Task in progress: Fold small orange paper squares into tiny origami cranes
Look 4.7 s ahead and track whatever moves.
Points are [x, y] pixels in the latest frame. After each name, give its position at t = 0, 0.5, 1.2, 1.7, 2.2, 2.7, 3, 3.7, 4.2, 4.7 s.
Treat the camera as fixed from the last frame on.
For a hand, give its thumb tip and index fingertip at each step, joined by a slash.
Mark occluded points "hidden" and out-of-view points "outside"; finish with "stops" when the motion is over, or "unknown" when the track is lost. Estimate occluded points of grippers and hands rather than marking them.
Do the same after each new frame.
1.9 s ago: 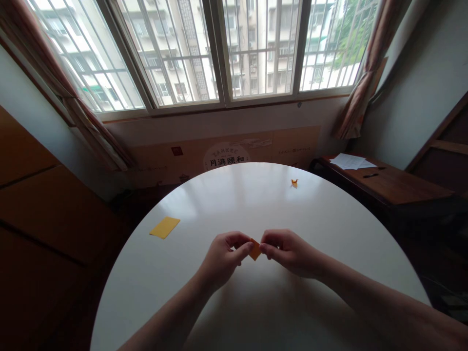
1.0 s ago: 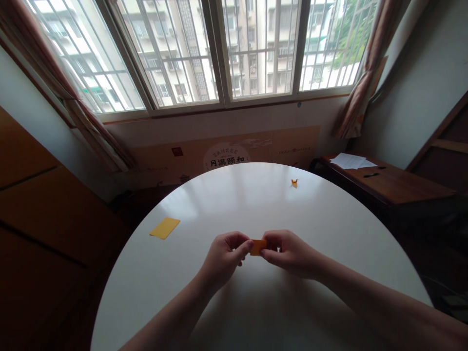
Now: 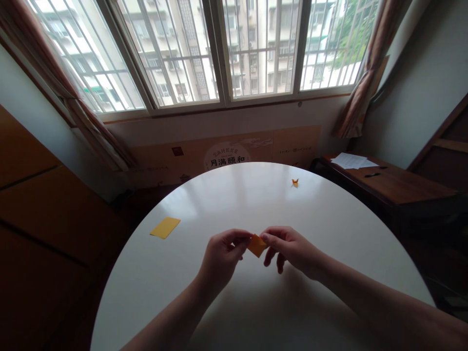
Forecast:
left hand: [248, 242]/[253, 239] [249, 239]/[255, 239] [252, 242]/[257, 242] [254, 244]/[259, 247] [252, 243]/[255, 238] [252, 235]/[253, 233] [255, 238]/[255, 234] [256, 242]/[257, 245] [251, 239]/[254, 242] [260, 242]/[259, 250]
right hand: [260, 236]/[256, 246] [259, 240]/[257, 244] [260, 238]/[259, 244] [260, 240]/[259, 244] [255, 245]/[253, 242] [259, 237]/[260, 231] [259, 239]/[260, 233] [263, 245]/[267, 241] [260, 241]/[260, 241] [259, 250]/[257, 253]

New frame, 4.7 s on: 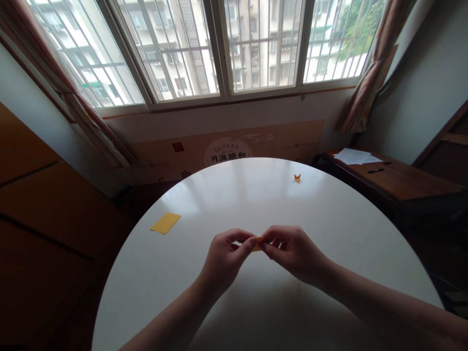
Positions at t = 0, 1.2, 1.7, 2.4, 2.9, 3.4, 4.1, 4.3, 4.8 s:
right hand: [260, 247]/[258, 250] [259, 246]/[261, 252] [256, 247]/[258, 248] [261, 239]/[261, 242] [261, 244]/[258, 243] [262, 240]/[262, 245] [266, 232]/[264, 243] stops

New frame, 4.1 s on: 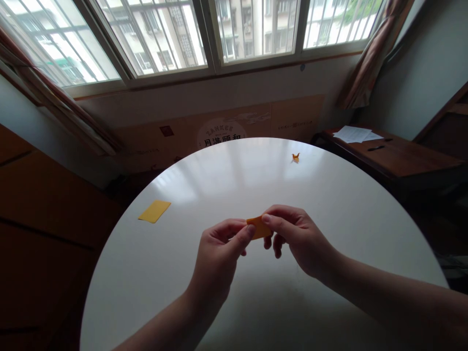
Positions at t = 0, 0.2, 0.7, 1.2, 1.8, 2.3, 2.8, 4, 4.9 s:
small folded orange paper: [260, 227] [259, 229] [260, 229] [257, 231] [256, 230] [251, 226] [252, 235] [252, 237] [251, 248]
left hand: [257, 228]/[257, 233] [257, 228]/[256, 233] [258, 227]/[256, 227] [257, 228]/[252, 232] [254, 223]/[253, 230] [245, 216]/[245, 225] [249, 220]/[246, 239] [252, 227]/[252, 226] [259, 235]/[258, 231]
right hand: [261, 217]/[259, 230] [260, 219]/[257, 229] [260, 220]/[260, 229] [257, 224]/[257, 230] [257, 225]/[260, 232] [253, 236]/[261, 242] [252, 232]/[257, 239] [261, 233]/[255, 230] [260, 259]/[252, 252]

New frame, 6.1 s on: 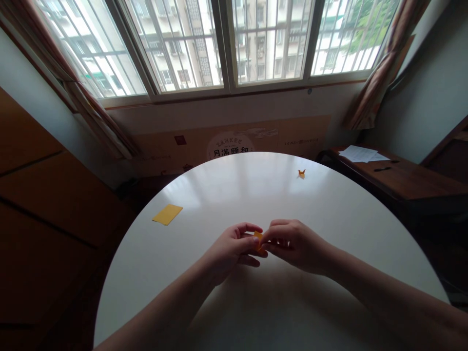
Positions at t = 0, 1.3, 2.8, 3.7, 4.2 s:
small folded orange paper: [260, 245] [271, 258] stops
left hand: [265, 239]/[262, 233] [264, 268]/[283, 274] [266, 291]/[280, 283] [267, 285]/[274, 286] [269, 285]/[274, 285]
right hand: [266, 248]/[260, 250] [278, 261]/[275, 265] [278, 256]/[277, 261] stops

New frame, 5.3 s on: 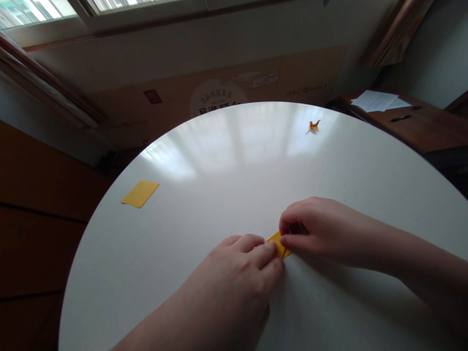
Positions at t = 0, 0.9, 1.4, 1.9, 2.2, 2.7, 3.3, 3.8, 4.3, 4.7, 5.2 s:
small folded orange paper: [279, 245] [280, 244] [280, 244] [280, 245] [279, 242] [281, 243] [283, 244] [277, 236] [278, 234] [277, 233] [272, 231]
left hand: [272, 288]/[293, 277] [276, 282]/[292, 270] [276, 285]/[293, 273] [277, 287]/[287, 284] [271, 285]/[287, 277] [274, 284]/[287, 279] [270, 290]/[286, 276] [276, 296]/[288, 257] [277, 293]/[289, 251] [279, 297]/[290, 251] [290, 299]/[288, 244]
right hand: [285, 239]/[290, 247] [286, 239]/[290, 247] [286, 239]/[290, 247] [287, 239]/[291, 247] [286, 239]/[291, 247] [289, 237]/[292, 243] [284, 228]/[290, 234] [286, 230]/[289, 235] [284, 227]/[288, 233] [286, 224]/[284, 231] [288, 234]/[277, 244]

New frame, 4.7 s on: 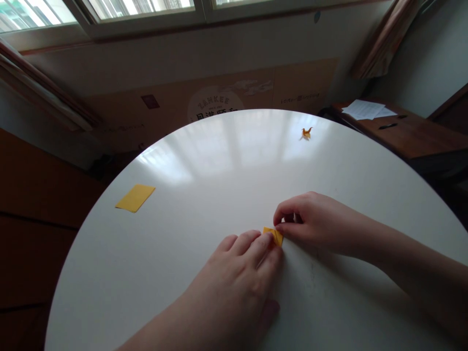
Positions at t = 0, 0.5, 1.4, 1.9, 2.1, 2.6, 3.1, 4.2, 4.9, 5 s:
left hand: [275, 300]/[286, 254] [287, 302]/[284, 247] [289, 300]/[282, 247] [280, 292]/[280, 251] [282, 292]/[279, 242] [280, 293]/[282, 246] [278, 290]/[283, 253] [276, 288]/[287, 250] [257, 242]/[277, 235] [264, 247]/[280, 243]
right hand: [282, 227]/[280, 234] [284, 237]/[273, 246] [284, 235]/[275, 244] [276, 230]/[271, 239] [278, 231]/[270, 238] [287, 242]/[283, 254] [293, 243]/[295, 259] [279, 227]/[273, 239] [286, 214]/[277, 218] [287, 212]/[279, 215]

